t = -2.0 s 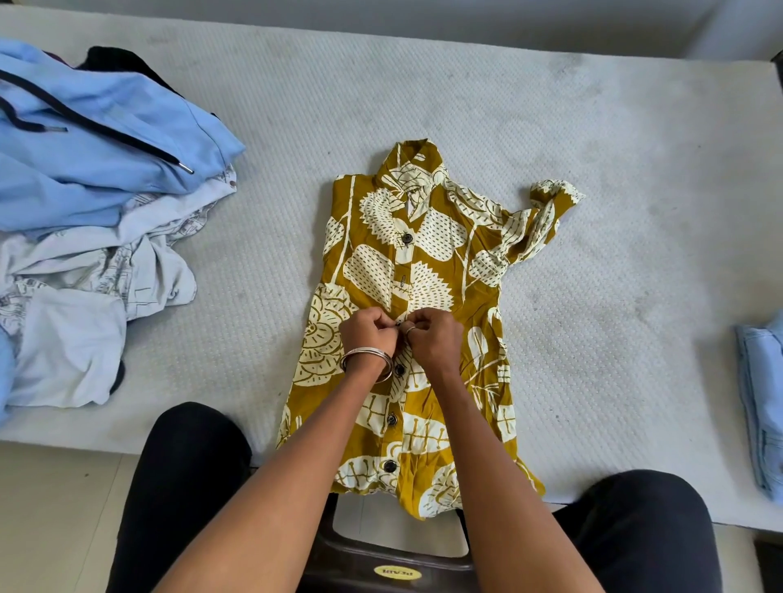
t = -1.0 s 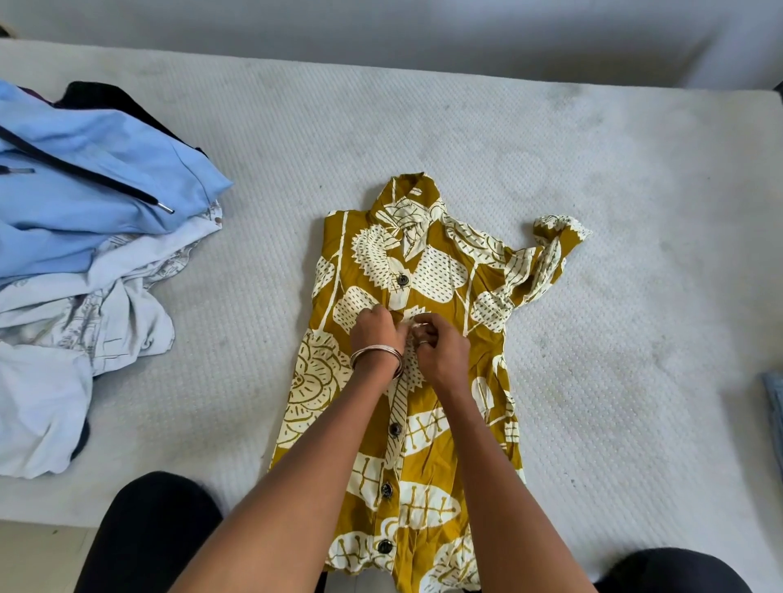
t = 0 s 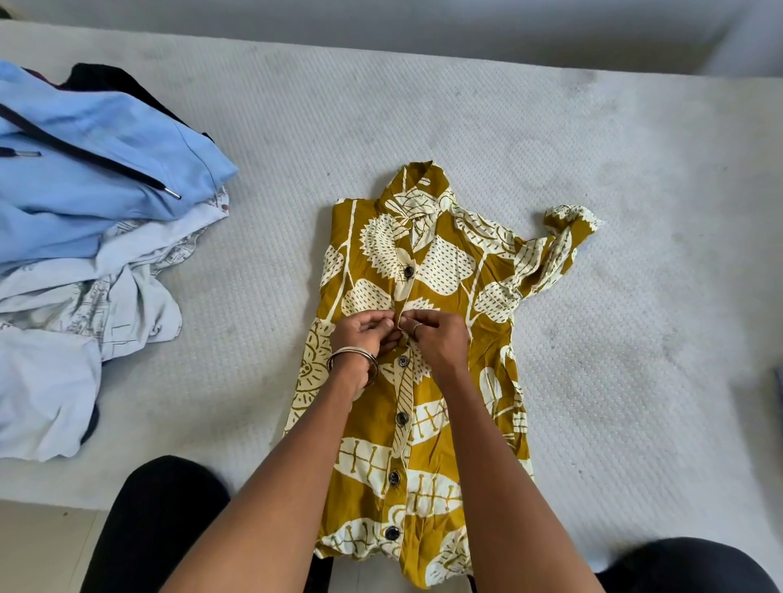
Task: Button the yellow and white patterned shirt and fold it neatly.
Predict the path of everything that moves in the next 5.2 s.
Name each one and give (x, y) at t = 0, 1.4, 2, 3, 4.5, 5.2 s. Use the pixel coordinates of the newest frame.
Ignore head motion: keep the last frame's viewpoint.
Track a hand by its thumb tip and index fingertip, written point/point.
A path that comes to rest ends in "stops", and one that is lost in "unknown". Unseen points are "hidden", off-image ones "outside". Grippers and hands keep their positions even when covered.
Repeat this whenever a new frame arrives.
yellow and white patterned shirt: (406, 373) (413, 403) (410, 442) (407, 433) (419, 424) outside
left hand: (392, 325)/(393, 315) (312, 417)/(304, 393) (394, 303)/(391, 279) (366, 254)/(351, 271) (358, 257)/(341, 247) unknown
right hand: (402, 314)/(402, 315) (528, 416)/(542, 429) (441, 315)/(439, 289) (454, 265)/(455, 265) (507, 271)/(518, 280) unknown

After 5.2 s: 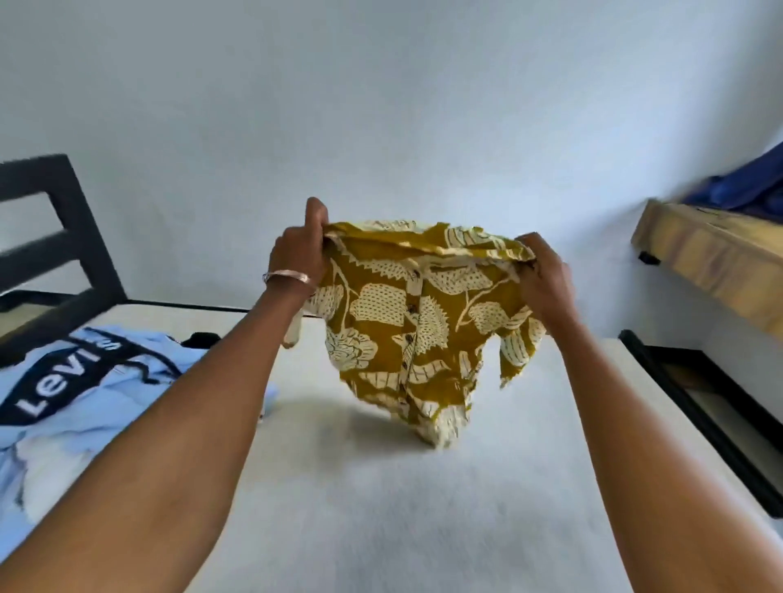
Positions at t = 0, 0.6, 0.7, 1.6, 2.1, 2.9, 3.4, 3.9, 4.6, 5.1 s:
yellow and white patterned shirt: (412, 324) (379, 569) (379, 575) (379, 577) (389, 577) (374, 568) (369, 557) (369, 574) (371, 590) (368, 590)
left hand: (325, 239)/(319, 225) outside outside outside outside/(426, 578) (437, 531)/(430, 525) (431, 520)/(424, 523) outside outside outside
right hand: (519, 272)/(509, 259) outside outside outside (512, 583)/(503, 574) (466, 500)/(467, 487) (425, 449)/(412, 430) (432, 571)/(441, 561) outside outside

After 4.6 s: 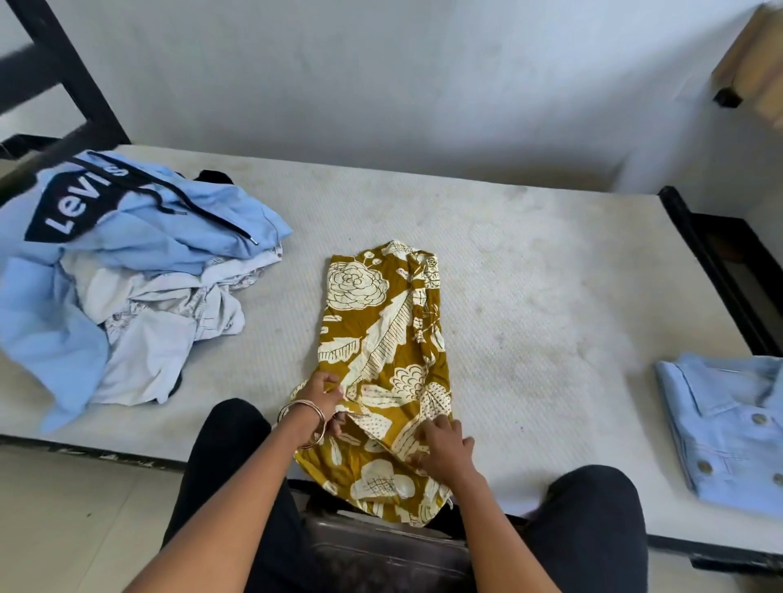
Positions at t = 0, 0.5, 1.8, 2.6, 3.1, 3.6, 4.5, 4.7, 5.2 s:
yellow and white patterned shirt: (382, 377) (379, 377) (387, 369) (383, 370) (383, 363) (381, 372) (384, 366) (383, 367) (378, 358)
left hand: (337, 392)/(336, 394) (361, 436)/(348, 391) (410, 312)/(409, 320) (430, 359)/(410, 339) (417, 350)/(401, 330) (418, 389)/(404, 340) (403, 356)/(403, 329) (355, 369)/(339, 338) (330, 368)/(321, 359)
right hand: (410, 455)/(420, 430) (413, 457)/(418, 446) (446, 412)/(441, 423) (444, 350)/(463, 352) (438, 346)/(439, 333) (435, 389)/(446, 379) (429, 352)/(436, 334) (430, 356)/(443, 350) (326, 320)/(325, 295)

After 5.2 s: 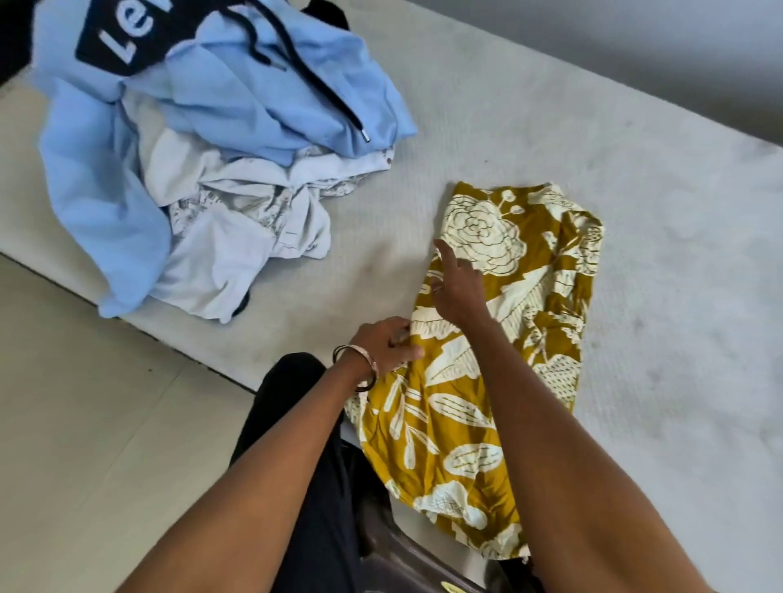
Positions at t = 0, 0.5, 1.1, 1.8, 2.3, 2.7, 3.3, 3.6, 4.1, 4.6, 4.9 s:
yellow and white patterned shirt: (483, 355) (484, 358) (504, 364) (505, 356) (508, 372) (509, 390) (519, 393) (518, 393) (522, 396) (507, 367) (508, 366)
left hand: (422, 350)/(410, 328) (433, 329)/(419, 326) (490, 371)/(493, 349) (490, 381)/(476, 308) (456, 433)/(457, 379) (456, 426)/(452, 419) (483, 486)/(447, 408) (447, 479)/(472, 431) (437, 498)/(462, 452) (462, 405)/(441, 402) (479, 371)/(462, 350)
right hand: (429, 280)/(435, 245) (440, 256)/(450, 253) (492, 272)/(504, 252) (515, 268)/(528, 244) (490, 391)/(489, 376) (517, 395)/(515, 381) (516, 408)/(498, 391) (591, 479)/(601, 477) (597, 442)/(637, 441) (526, 384)/(534, 372) (509, 358)/(529, 340)

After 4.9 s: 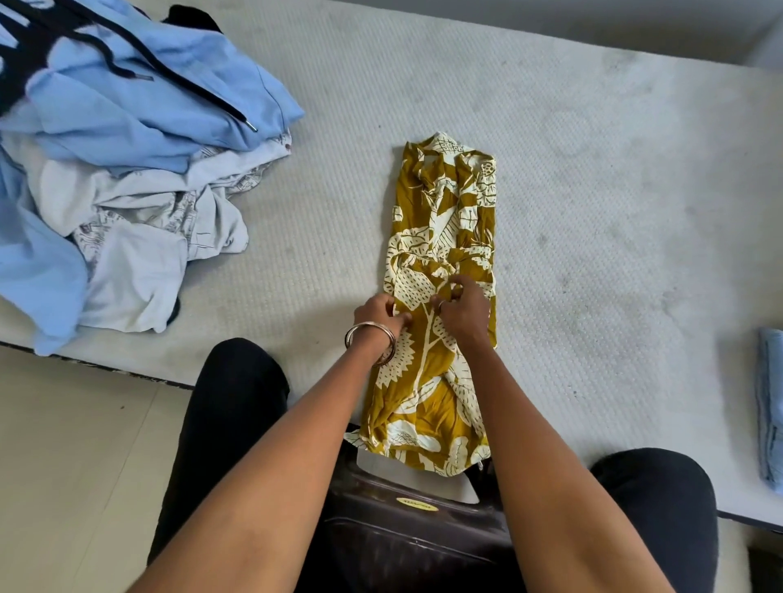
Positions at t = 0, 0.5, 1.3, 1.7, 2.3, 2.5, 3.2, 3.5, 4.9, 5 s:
yellow and white patterned shirt: (436, 303) (435, 309) (437, 327) (440, 311) (437, 301) (435, 306) (437, 308) (438, 299) (437, 319) (435, 321)
left hand: (410, 314)/(393, 300) (401, 357)/(370, 324) (400, 400)/(365, 364) (427, 345)/(441, 313) (403, 264)/(387, 256) (404, 273)/(388, 256) (434, 166)/(407, 165) (416, 147)/(412, 151) (404, 218)/(416, 217) (410, 216)/(400, 204)
right hand: (434, 296)/(451, 276) (476, 339)/(492, 323) (495, 395)/(503, 371) (472, 329)/(458, 314) (432, 266)/(438, 259) (437, 268)/(441, 256) (473, 173)/(490, 181) (485, 169)/(487, 167) (479, 242)/(467, 253) (486, 237)/(469, 234)

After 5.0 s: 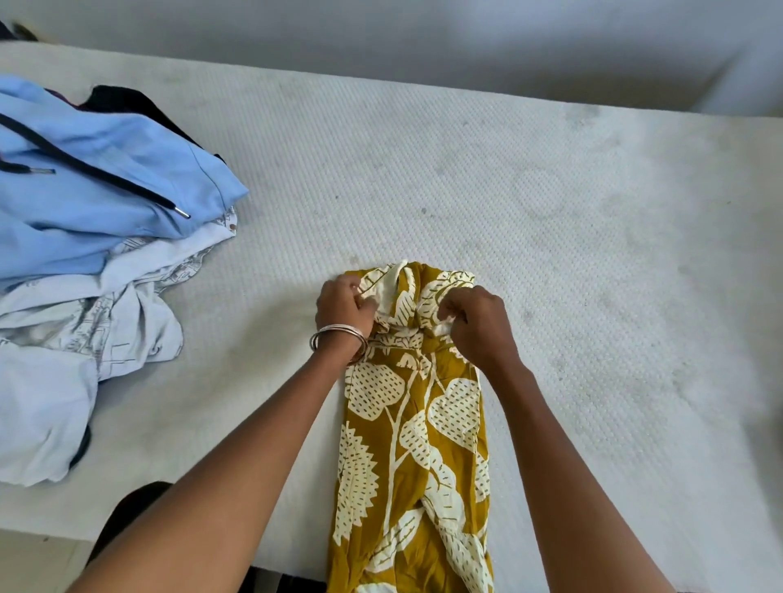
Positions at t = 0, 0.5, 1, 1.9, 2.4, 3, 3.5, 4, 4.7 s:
yellow and white patterned shirt: (411, 428) (410, 423) (413, 435) (418, 492) (419, 469) (414, 356) stops
left hand: (373, 298)/(361, 283) (404, 291)/(409, 278) (372, 407)/(346, 378) (367, 555)/(349, 483) (367, 504)/(365, 515) (369, 331)/(347, 315) (387, 284)/(368, 279) (384, 279)/(375, 255) (390, 282)/(393, 268)
right hand: (463, 321)/(443, 317) (424, 340)/(406, 306) (492, 395)/(496, 396) (477, 565)/(480, 550) (484, 493)/(481, 492) (465, 330)/(475, 312) (412, 284)/(436, 269) (489, 296)/(511, 290) (446, 292)/(459, 268)

